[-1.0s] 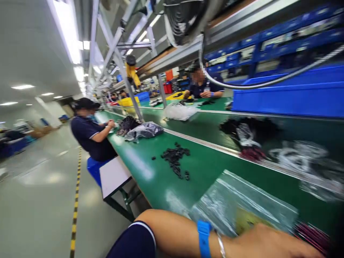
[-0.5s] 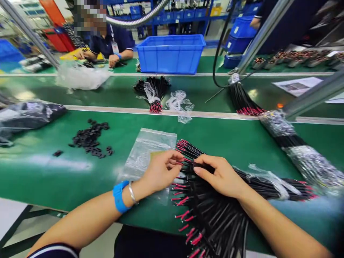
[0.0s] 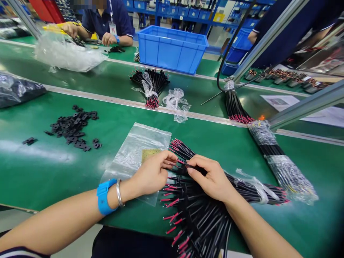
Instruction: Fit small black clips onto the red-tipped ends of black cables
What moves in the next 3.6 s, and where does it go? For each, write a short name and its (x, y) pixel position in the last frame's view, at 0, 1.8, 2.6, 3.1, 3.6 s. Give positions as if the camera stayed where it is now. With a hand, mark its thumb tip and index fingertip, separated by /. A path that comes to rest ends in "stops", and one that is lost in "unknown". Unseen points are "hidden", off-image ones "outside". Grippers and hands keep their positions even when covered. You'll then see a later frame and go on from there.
bundle of black red-tipped cables: (212, 201) (189, 173) stops
small black clip: (182, 166) (184, 149) hidden hidden hidden
left hand: (161, 173)/(177, 161) (184, 153)/(176, 144) (93, 133)/(97, 131) (100, 137)/(100, 130) (152, 147)/(155, 142)
right hand: (189, 169)/(189, 171) (178, 171)/(187, 148) (184, 166)/(183, 159) unknown

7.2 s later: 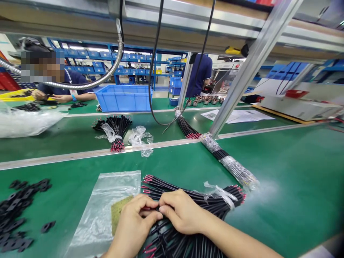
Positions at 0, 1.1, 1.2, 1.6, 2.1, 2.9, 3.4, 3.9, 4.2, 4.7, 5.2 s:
bundle of black red-tipped cables: (188, 219) (190, 235) (192, 232) (193, 232) (195, 230) (194, 224) (186, 223) (172, 219) (192, 227) (201, 231) (200, 228)
small black clip: (158, 208) (150, 223) (150, 223) hidden hidden hidden hidden hidden hidden hidden hidden
small black clip: hidden hidden hidden hidden hidden hidden hidden (49, 229) (114, 214) (137, 198) (145, 198)
left hand: (160, 214)/(157, 210) (146, 209)/(151, 205) (147, 213)/(154, 212) (144, 216)/(149, 206) (151, 222)/(146, 195) (152, 217)/(145, 191) (150, 221)/(142, 189) (44, 235)/(45, 232) (113, 214)/(114, 208) (134, 210)/(138, 190) (144, 197)/(134, 191)
right hand: (163, 210)/(163, 212) (167, 202)/(163, 201) (165, 204)/(164, 203) (164, 202)/(165, 206) (162, 205)/(165, 203) (167, 201)/(165, 195) (164, 200)/(160, 192) (162, 206)/(160, 196) (162, 200)/(161, 200) (164, 201)/(163, 202) (165, 206)/(165, 212)

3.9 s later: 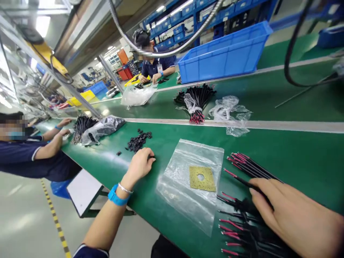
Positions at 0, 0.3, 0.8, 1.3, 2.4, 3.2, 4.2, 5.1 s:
bundle of black red-tipped cables: (269, 219) outside outside outside outside outside outside outside
small black clip: (154, 157) (193, 170) (217, 169) (230, 175) (244, 194) (253, 197) (250, 193) hidden
left hand: (152, 159)/(152, 157) (193, 170)/(192, 166) (212, 178)/(221, 163) (232, 174)/(216, 162) (247, 207)/(226, 184) (254, 208)/(258, 194) (244, 197)/(245, 182) (229, 217)/(251, 212)
right hand: (253, 195)/(252, 185) (258, 190)/(254, 189) (264, 194)/(260, 193) (267, 199)/(262, 204) (271, 204)/(268, 202) (268, 204)/(268, 211) (259, 198)/(263, 207) (257, 193)/(253, 189)

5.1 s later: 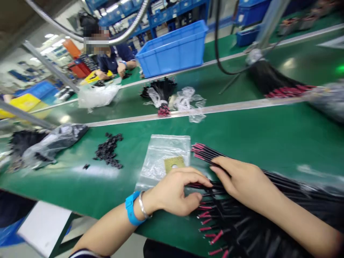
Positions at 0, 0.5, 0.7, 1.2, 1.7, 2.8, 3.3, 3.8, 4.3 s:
bundle of black red-tipped cables: (258, 208) (260, 207) (261, 207) (263, 206) (269, 209) (288, 211) (278, 214) (280, 211) (275, 210)
small black clip: hidden (119, 164) (119, 163) (185, 159) (186, 165) (218, 167) (213, 168) (215, 171) (215, 178)
left hand: (200, 199)/(215, 188) (118, 168)/(121, 165) (123, 166)/(123, 163) (183, 160)/(183, 159) (186, 165)/(183, 167) (220, 176)/(217, 166) (219, 176)/(215, 168) (210, 178)/(207, 159) (208, 182)/(215, 173)

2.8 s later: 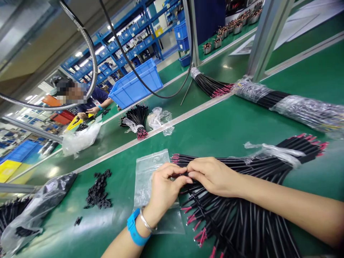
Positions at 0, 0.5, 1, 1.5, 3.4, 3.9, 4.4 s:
bundle of black red-tipped cables: (239, 190) (235, 196) (233, 193) (229, 194) hidden (224, 194) (231, 193)
small black clip: (187, 173) (185, 174) (186, 177) (187, 183) hidden hidden hidden
small black clip: hidden hidden hidden hidden (108, 204) (132, 185) (168, 184)
left hand: (190, 180)/(185, 172) (190, 180)/(186, 174) (183, 185)/(177, 169) (183, 190)/(185, 179) (107, 209)/(111, 205) (131, 190)/(135, 183) (167, 188)/(169, 189)

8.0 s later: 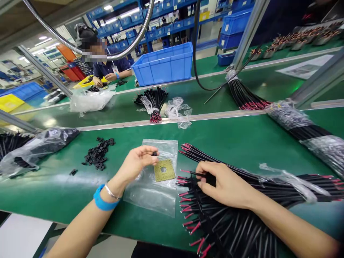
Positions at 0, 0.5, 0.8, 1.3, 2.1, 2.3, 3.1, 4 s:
bundle of black red-tipped cables: (236, 204) (239, 201) (241, 200) (243, 196) (246, 195) (246, 196) (245, 199) (243, 200)
small black clip: (155, 154) (161, 160) (171, 167) (173, 164) (177, 168) (177, 168) (188, 168) (196, 172)
left hand: (157, 157)/(156, 151) (159, 161)/(159, 160) (164, 171)/(168, 168) (171, 163)/(167, 168) (177, 171)/(168, 171) (178, 174)/(169, 168) (191, 174)/(186, 163) (191, 176)/(189, 163)
right hand: (202, 182)/(202, 181) (203, 185)/(202, 184) (203, 185)/(202, 185) (200, 173)/(198, 173) (201, 174)/(198, 174) (201, 175)/(198, 175) (202, 172)/(203, 175) (200, 173)/(203, 179)

